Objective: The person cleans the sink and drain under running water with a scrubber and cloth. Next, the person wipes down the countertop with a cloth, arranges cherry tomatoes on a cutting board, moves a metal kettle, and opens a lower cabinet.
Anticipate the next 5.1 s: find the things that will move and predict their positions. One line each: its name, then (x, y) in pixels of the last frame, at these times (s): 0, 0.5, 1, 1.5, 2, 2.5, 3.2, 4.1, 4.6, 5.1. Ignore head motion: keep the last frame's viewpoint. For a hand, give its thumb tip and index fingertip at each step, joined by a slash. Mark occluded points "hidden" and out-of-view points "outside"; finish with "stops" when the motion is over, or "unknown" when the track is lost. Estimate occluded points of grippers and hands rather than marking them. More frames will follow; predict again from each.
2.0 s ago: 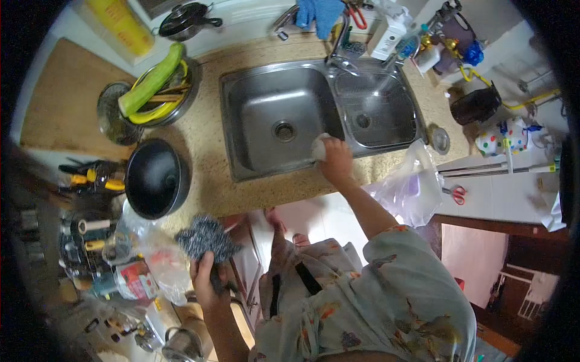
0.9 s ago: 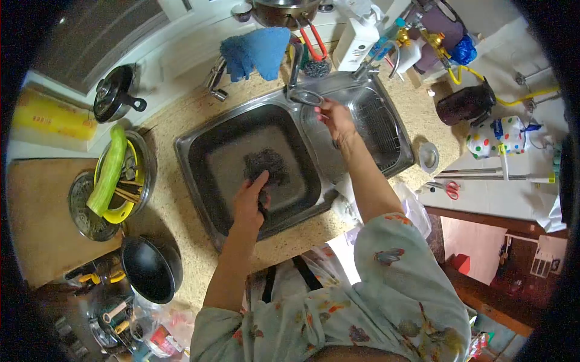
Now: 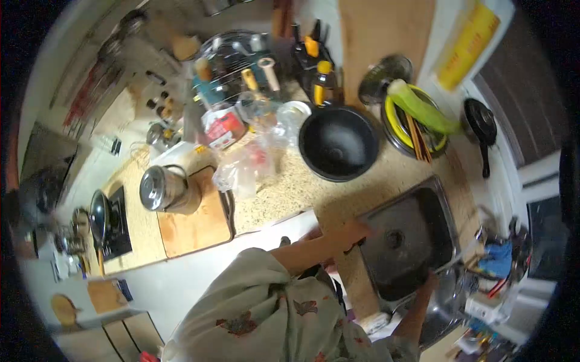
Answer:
steel wool scrubber: (424, 271) (425, 264) (424, 266) (423, 268) (420, 268) (424, 304) (417, 303) stops
small dark utensil: (355, 244) (234, 242) (139, 207) hidden hidden hidden hidden hidden hidden hidden
left hand: (376, 235)/(370, 234) (244, 223)/(246, 228) (125, 198)/(134, 202) (119, 153)/(127, 150) (413, 230)/(412, 229) (445, 266)/(443, 264) (435, 303)/(456, 306) (442, 293)/(453, 307) (441, 295)/(453, 306) unknown
right hand: (423, 270)/(430, 266) (432, 261)/(434, 261) (418, 250)/(424, 252) (424, 267)/(427, 270) (429, 269)/(433, 272) (437, 317)/(443, 316) (425, 333)/(432, 328) (496, 317)/(500, 313) (497, 310)/(499, 307) (497, 304)/(495, 307)

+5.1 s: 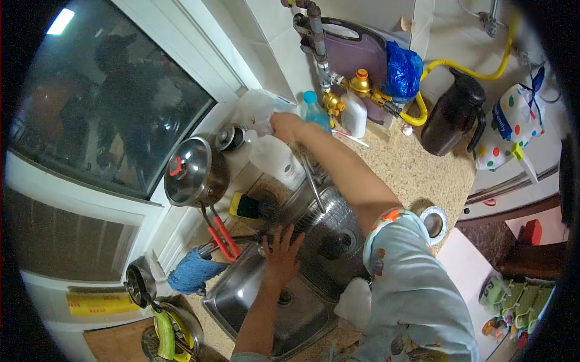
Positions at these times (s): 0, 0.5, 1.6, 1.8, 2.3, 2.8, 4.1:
white mesh drain net: hidden (268, 117) (290, 128) (316, 144) (283, 293) (237, 339) outside
right hand: (271, 141)/(280, 134) (275, 139)/(283, 132) (312, 136)/(304, 130) (332, 142)/(325, 135) (301, 305)/(293, 294) (270, 342)/(265, 333) outside

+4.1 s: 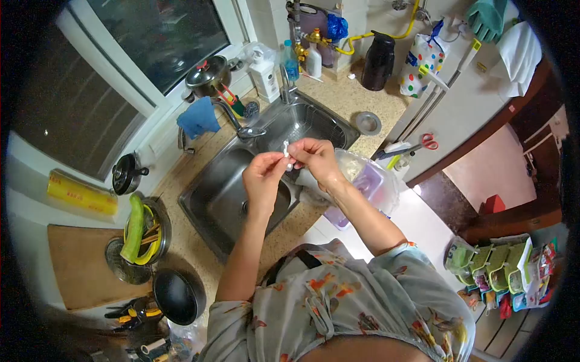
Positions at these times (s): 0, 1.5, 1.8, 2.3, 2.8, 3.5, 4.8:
white mesh drain net: (287, 155) (258, 178) (276, 191) (279, 197) (287, 184) (309, 196) (341, 231)
metal drain strainer cup: (244, 198) (244, 198) (244, 198) (250, 206) (262, 174) (288, 175) (358, 171)
left hand: (284, 160)/(282, 156) (250, 189)/(250, 174) (258, 201)/(258, 194) (258, 211)/(255, 209) (260, 190)/(262, 185) (281, 191)/(287, 185) (344, 169)/(345, 169)
right hand: (290, 148)/(289, 153) (275, 187)/(265, 164) (284, 202)/(276, 181) (287, 206)/(282, 189) (293, 195)/(294, 175) (313, 206)/(317, 186) (340, 243)/(345, 226)

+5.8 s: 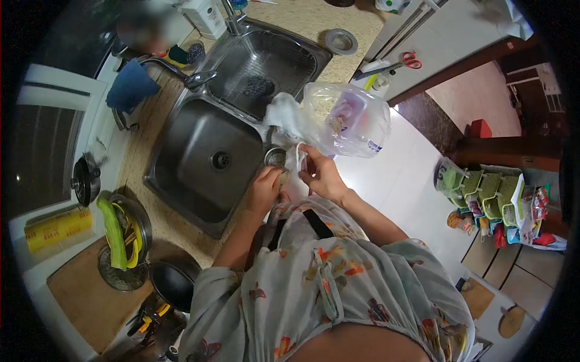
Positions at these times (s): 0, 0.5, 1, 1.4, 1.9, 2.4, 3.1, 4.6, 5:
white mesh drain net: (296, 167) (278, 161) (276, 161) (281, 163) (268, 165) (223, 170) (219, 161) stops
metal drain strainer cup: (276, 159) (274, 164) (277, 162) (281, 163) (267, 166) (223, 170) (219, 161) stops
left hand: (279, 176)/(280, 170) (277, 166)/(272, 163) (264, 167)/(265, 155) (273, 170)/(271, 159) (264, 166)/(255, 160) (219, 170)/(214, 168) (218, 170)/(214, 173) (212, 174)/(210, 174) (223, 169)/(224, 166)
right hand: (303, 174)/(302, 148) (285, 174)/(279, 150) (287, 174)/(284, 149) (288, 176)/(288, 149) (283, 173)/(282, 151) (288, 185)/(285, 176) (328, 72)/(328, 74) (250, 97)/(253, 84) (255, 92)/(260, 83)

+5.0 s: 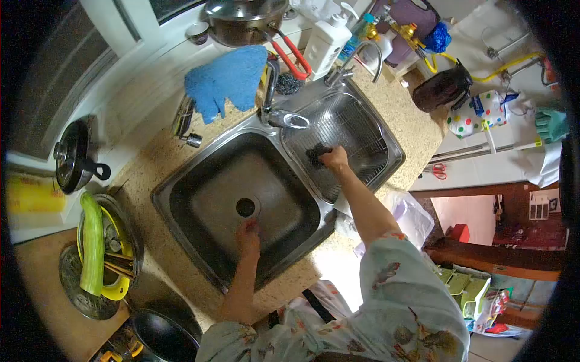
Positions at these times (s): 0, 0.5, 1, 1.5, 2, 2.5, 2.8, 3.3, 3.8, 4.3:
steel wool scrubber: (318, 154) (268, 171) (273, 170) (268, 174) (267, 178) (268, 182) (273, 182) (264, 171) (257, 224) (243, 245)
left hand: (254, 223)/(253, 219) (264, 174)/(264, 167) (260, 165)/(263, 162) (256, 162)/(253, 159) (256, 162)/(254, 162) (257, 163)/(259, 162) (263, 161)/(261, 160) (235, 163)/(247, 155) (201, 213)/(210, 203) (192, 213)/(199, 201)
right hand: (321, 158)/(327, 150) (305, 138)/(305, 131) (269, 176)/(275, 164) (263, 170)/(264, 161) (263, 159)/(263, 155) (262, 160)/(261, 156) (263, 159)/(264, 156) (261, 164)/(259, 155) (261, 235)/(255, 232) (267, 235)/(265, 231)

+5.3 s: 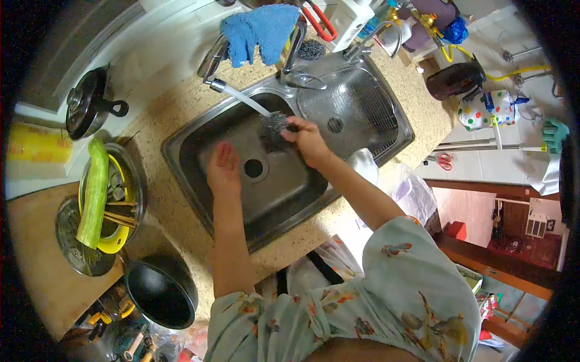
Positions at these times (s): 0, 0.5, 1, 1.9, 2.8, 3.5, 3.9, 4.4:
steel wool scrubber: (275, 131) (253, 200) (297, 139) (352, 102) stops
white cloth: (363, 169) (363, 169) (363, 169) (275, 124) (294, 134) (289, 147) (296, 155) (292, 148)
left hand: (215, 151)/(220, 143) (214, 159)/(221, 153) (258, 123)/(262, 120) (262, 125)/(264, 119) (277, 128)/(279, 126) (276, 131)/(286, 130) (287, 141)/(283, 135) (286, 137)/(289, 131)
right hand: (278, 134)/(278, 123) (269, 196)/(263, 192) (326, 151)/(321, 133) (290, 111)/(275, 109) (329, 125)/(299, 122) (304, 151)/(306, 144) (321, 140)/(319, 142) (302, 154)/(304, 145)

